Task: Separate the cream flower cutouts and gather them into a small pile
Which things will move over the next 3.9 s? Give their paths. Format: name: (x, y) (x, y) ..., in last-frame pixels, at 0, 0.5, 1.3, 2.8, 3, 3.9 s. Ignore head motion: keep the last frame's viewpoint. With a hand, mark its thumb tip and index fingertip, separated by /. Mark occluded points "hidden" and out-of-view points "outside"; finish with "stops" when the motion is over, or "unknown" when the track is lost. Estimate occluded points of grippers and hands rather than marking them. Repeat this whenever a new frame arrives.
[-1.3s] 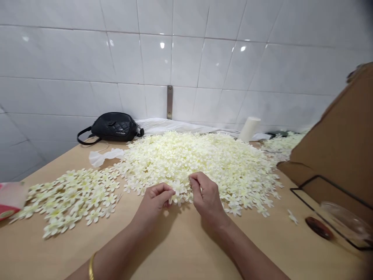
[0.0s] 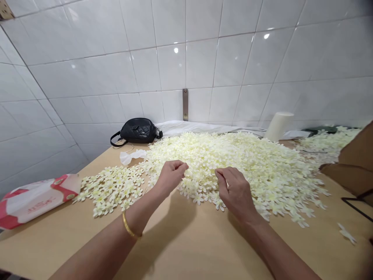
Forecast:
cream flower cutout: (217, 173) (192, 190) (192, 191) (187, 188) (184, 189) hidden
cream flower cutout: hidden hidden hidden hidden (218, 152) (192, 190)
left hand: (187, 166)/(189, 173) (192, 191)/(192, 182) (190, 189)/(187, 181) (184, 188)/(184, 188) (183, 188)/(182, 184) (189, 192)/(187, 184)
right hand: (217, 175)/(213, 176) (199, 192)/(190, 194) (198, 193)/(191, 197) (223, 147)/(220, 149) (222, 153)/(217, 151) (197, 191)/(195, 200)

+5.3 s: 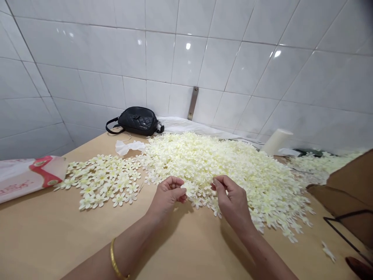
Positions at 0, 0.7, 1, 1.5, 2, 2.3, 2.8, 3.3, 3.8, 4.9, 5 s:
left hand: (189, 189)/(184, 185) (187, 189)/(182, 185) (190, 189)/(187, 187) (188, 193)/(188, 189) (188, 192)/(186, 186) (190, 194)/(187, 184) (192, 194)/(190, 186) (192, 193)/(189, 186) (193, 198)/(190, 188) (189, 197)/(186, 187) (190, 197)/(186, 187)
right hand: (214, 181)/(213, 187) (195, 182)/(190, 181) (195, 196)/(191, 203) (216, 182)/(214, 189) (233, 155)/(229, 154) (200, 194)/(196, 194) (200, 199)/(193, 203) (198, 199)/(194, 202) (199, 198)/(195, 201) (200, 199)/(197, 196) (197, 201)/(193, 197)

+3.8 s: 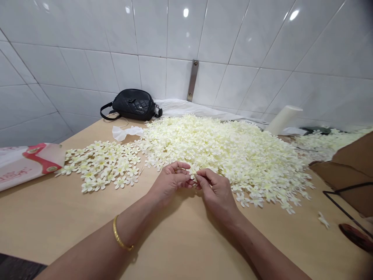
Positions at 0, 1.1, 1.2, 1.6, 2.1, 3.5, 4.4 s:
left hand: (193, 178)/(190, 168) (189, 177)/(186, 168) (190, 177)/(186, 167) (192, 182)/(191, 170) (187, 177)/(184, 167) (194, 175)/(193, 179) (194, 173)/(194, 177)
right hand: (199, 177)/(195, 181) (200, 178)/(197, 176) (197, 181)/(193, 177) (201, 177)/(197, 184) (214, 164)/(211, 174) (202, 179)/(195, 181) (202, 175)/(197, 181)

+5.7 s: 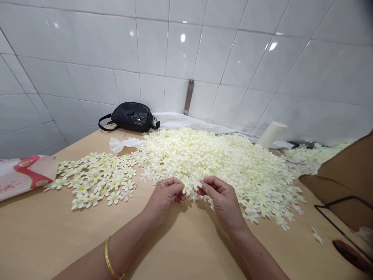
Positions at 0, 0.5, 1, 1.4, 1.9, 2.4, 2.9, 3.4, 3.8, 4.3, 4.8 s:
cream flower cutout: hidden hidden hidden hidden hidden hidden hidden (186, 187) (192, 196) stops
left hand: (186, 187)/(183, 191) (185, 188)/(183, 192) (186, 186)/(183, 191) (188, 187)/(188, 192) (191, 195)/(186, 193) (188, 190)/(183, 190) (187, 186)/(180, 187) (189, 189)/(184, 192) (192, 193)/(189, 194) (193, 193)/(189, 197) (190, 190)/(187, 194)
right hand: (203, 183)/(202, 187) (200, 157)/(193, 157) (192, 190)/(186, 188) (198, 194)/(190, 195) (196, 191)/(193, 200) (231, 170)/(227, 174) (230, 148)/(226, 148) (192, 191)/(186, 192) (196, 193)/(189, 195) (196, 192)/(191, 197) (196, 192)/(189, 192)

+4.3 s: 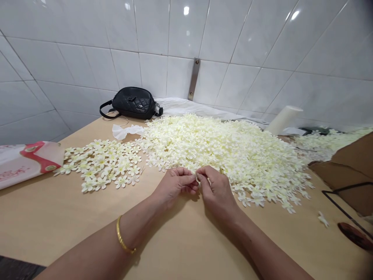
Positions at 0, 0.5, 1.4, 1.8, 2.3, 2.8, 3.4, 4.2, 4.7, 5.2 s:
left hand: (199, 177)/(195, 181) (196, 174)/(193, 177) (198, 176)/(198, 181) (200, 181)/(201, 186) (193, 173)/(191, 176) (186, 168)/(185, 171) (184, 167)/(181, 170) (187, 164)/(183, 169) (194, 173)/(192, 179) (198, 176)/(201, 184)
right hand: (202, 175)/(198, 181) (203, 176)/(195, 176) (205, 177)/(200, 183) (204, 177)/(200, 185) (212, 167)/(211, 169) (213, 171)/(210, 174) (200, 180)/(199, 184) (237, 135)/(232, 137) (200, 172)/(193, 174) (203, 173)/(197, 177)

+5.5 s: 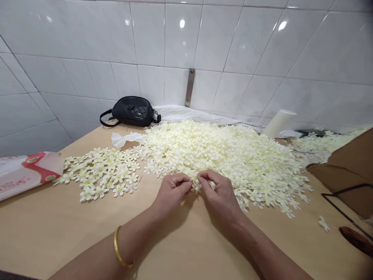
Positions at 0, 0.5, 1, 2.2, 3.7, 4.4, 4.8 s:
cream flower cutout: hidden hidden hidden (203, 148) (193, 181) (187, 178) (193, 179)
left hand: (194, 184)/(195, 193) (183, 173)/(182, 180) (184, 163)/(185, 165) (179, 173)/(180, 179) (192, 180)/(189, 187) (187, 174)/(187, 186) (189, 178)/(185, 186)
right hand: (202, 178)/(198, 183) (210, 175)/(206, 178) (209, 180)/(204, 182) (208, 148)/(205, 151) (198, 171)/(199, 183) (191, 181)/(185, 189) (201, 173)/(200, 181)

